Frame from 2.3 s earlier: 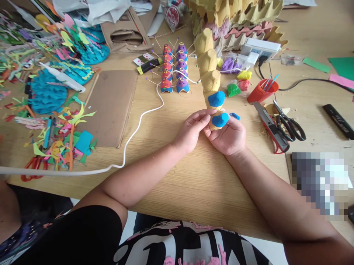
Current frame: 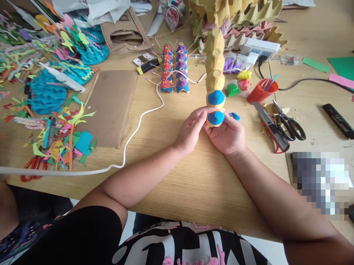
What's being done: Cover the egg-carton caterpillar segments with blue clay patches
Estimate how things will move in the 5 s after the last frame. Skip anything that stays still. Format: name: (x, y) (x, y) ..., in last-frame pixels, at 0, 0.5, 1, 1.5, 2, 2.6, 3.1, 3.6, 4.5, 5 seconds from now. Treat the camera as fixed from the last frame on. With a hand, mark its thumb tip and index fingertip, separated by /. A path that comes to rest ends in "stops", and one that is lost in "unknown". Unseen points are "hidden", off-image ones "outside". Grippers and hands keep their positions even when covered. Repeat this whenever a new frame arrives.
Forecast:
yellow egg-carton strip with blue patches: (215, 78) (217, 78) (219, 78) (219, 81) (217, 82) (218, 79) (220, 77) (220, 82) (203, 104) (208, 115)
thin blue sculpting tool: hidden hidden hidden hidden hidden hidden hidden hidden (227, 131) (233, 125)
left hand: (205, 109)/(216, 110) (209, 111)/(219, 112) (210, 112)/(220, 111) (208, 110)/(220, 107) (212, 117)/(209, 100) (216, 126)/(203, 96) (215, 123)/(204, 99) (216, 123)/(208, 108) (192, 99)/(196, 93) (206, 108)/(206, 101)
right hand: (221, 109)/(221, 112) (222, 109)/(223, 113) (222, 109)/(222, 111) (221, 108)/(221, 110) (219, 110)/(217, 112) (220, 110)/(215, 114) (218, 112)/(213, 116) (224, 106)/(219, 108) (206, 122)/(207, 126) (220, 113)/(218, 113)

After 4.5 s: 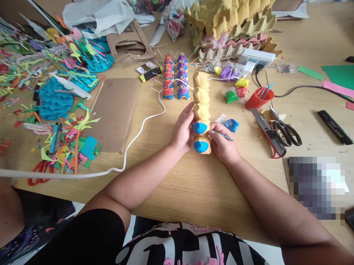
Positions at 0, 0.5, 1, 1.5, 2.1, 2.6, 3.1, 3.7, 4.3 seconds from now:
yellow egg-carton strip with blue patches: (202, 113) (207, 122) (204, 129) (204, 126) (204, 131) stops
small plastic bag of blue clay: (230, 124) (230, 124) (230, 124) (230, 124) (225, 122) (216, 127) stops
thin blue sculpting tool: (226, 137) (231, 131) (223, 132) (235, 126) (232, 124) (224, 127) stops
left hand: (192, 107)/(196, 101) (206, 116)/(205, 108) (202, 122)/(205, 116) (200, 117)/(198, 110) (201, 116)/(201, 115) (206, 119)/(205, 121) stops
right hand: (206, 129)/(207, 133) (218, 120)/(217, 119) (210, 126)/(211, 125) (225, 113)/(222, 114) (216, 122)/(223, 116) (208, 128)/(212, 125) (209, 127)/(212, 124) (211, 125)/(213, 123) (211, 125)/(212, 125)

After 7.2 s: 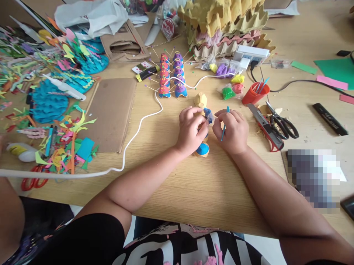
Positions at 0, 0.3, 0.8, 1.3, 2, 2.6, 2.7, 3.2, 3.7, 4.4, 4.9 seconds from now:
small plastic bag of blue clay: (209, 116) (206, 115) (211, 122) (216, 119) (220, 121) (218, 122) (218, 122) (218, 124) (216, 122) (217, 121) (220, 119)
thin blue sculpting tool: (225, 125) (227, 120) (222, 123) (228, 122) (231, 124) (230, 125) (230, 125) (227, 127) (229, 124) (232, 122) (231, 118)
left hand: (206, 121)/(204, 126) (198, 116)/(200, 122) (195, 116)/(199, 121) (203, 116)/(200, 116) (211, 122)/(210, 122) (214, 123)/(211, 124) (215, 123)/(211, 125) (212, 124)/(209, 122) (209, 121)/(207, 119) (210, 122)/(208, 117) (211, 123)/(207, 118)
right hand: (216, 119)/(213, 123) (210, 123)/(213, 115) (202, 135)/(206, 117) (211, 121)/(212, 115) (218, 120)/(215, 118) (213, 119)/(214, 123) (214, 120)/(215, 124) (217, 121)/(215, 123) (220, 115)/(218, 121) (221, 111)/(219, 118) (218, 116)/(227, 113)

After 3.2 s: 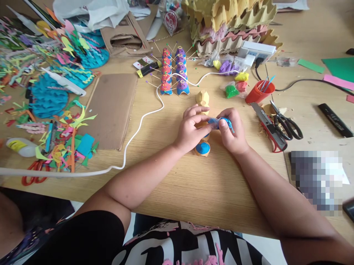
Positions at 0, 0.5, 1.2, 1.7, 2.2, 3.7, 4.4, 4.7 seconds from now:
small plastic bag of blue clay: (221, 123) (219, 121) (220, 120) (223, 118) (223, 116) (227, 113) (224, 114) (220, 117)
thin blue sculpting tool: (231, 127) (233, 123) (236, 122) (235, 117) (237, 120) (240, 123) (234, 123) (227, 125)
small piece of blue clay: hidden hidden hidden hidden hidden (201, 111) (202, 100) (202, 100)
left hand: (214, 123)/(211, 121) (212, 119)/(209, 117) (213, 121)/(210, 116) (213, 122)/(209, 116) (211, 121)/(209, 113) (202, 110)/(200, 111) (213, 127)/(200, 97) (212, 125)/(201, 97)
right hand: (220, 119)/(218, 122) (223, 113)/(220, 120) (224, 109)/(222, 117) (222, 115)/(230, 111) (218, 115)/(220, 112) (233, 106)/(227, 118) (221, 112)/(220, 113) (213, 118)/(215, 114)

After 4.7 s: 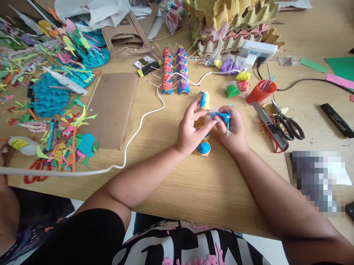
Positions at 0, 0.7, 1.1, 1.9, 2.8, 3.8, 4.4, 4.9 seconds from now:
small plastic bag of blue clay: (221, 116) (219, 116) (217, 116) (220, 118) (229, 114) stops
thin blue sculpting tool: (228, 125) (230, 123) (229, 125) (230, 122) (240, 114) (227, 123) (230, 123) (222, 127)
small piece of blue clay: (203, 99) (205, 103) (210, 106) (204, 104) (200, 113) (211, 122) (221, 114) (210, 119)
left hand: (213, 125)/(202, 96) (210, 121)/(202, 101) (212, 122)/(208, 103) (211, 119)/(204, 101) (174, 101)/(198, 112) (196, 111)/(212, 121) (180, 103)/(208, 112) (185, 104)/(213, 111)
right hand: (213, 118)/(216, 113) (215, 118)/(216, 111) (214, 119)/(212, 116) (212, 118)/(214, 120) (223, 111)/(227, 104) (207, 124)/(214, 120) (217, 117)/(212, 113) (208, 123)/(207, 122)

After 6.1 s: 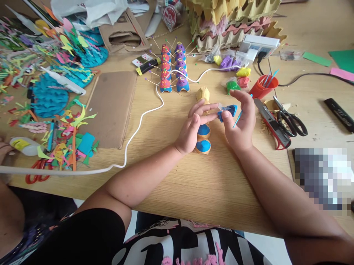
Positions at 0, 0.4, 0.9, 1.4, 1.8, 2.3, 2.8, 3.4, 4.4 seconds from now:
thin blue sculpting tool: (240, 115) (234, 117) (243, 114) (240, 115) (237, 116) (242, 113) (232, 118) stops
left hand: (199, 110)/(219, 116) (197, 118)/(223, 119) (192, 119)/(221, 120) (217, 126)/(221, 120) (215, 128)/(225, 119) (203, 120)/(223, 120) (200, 124)/(224, 122) (193, 117)/(222, 121) (190, 113)/(223, 115)
right hand: (222, 112)/(229, 94) (211, 125)/(224, 94) (223, 113)/(236, 88) (220, 117)/(234, 90) (219, 118)/(229, 93) (228, 110)/(235, 92) (211, 118)/(218, 98) (212, 125)/(224, 96) (206, 126)/(217, 99)

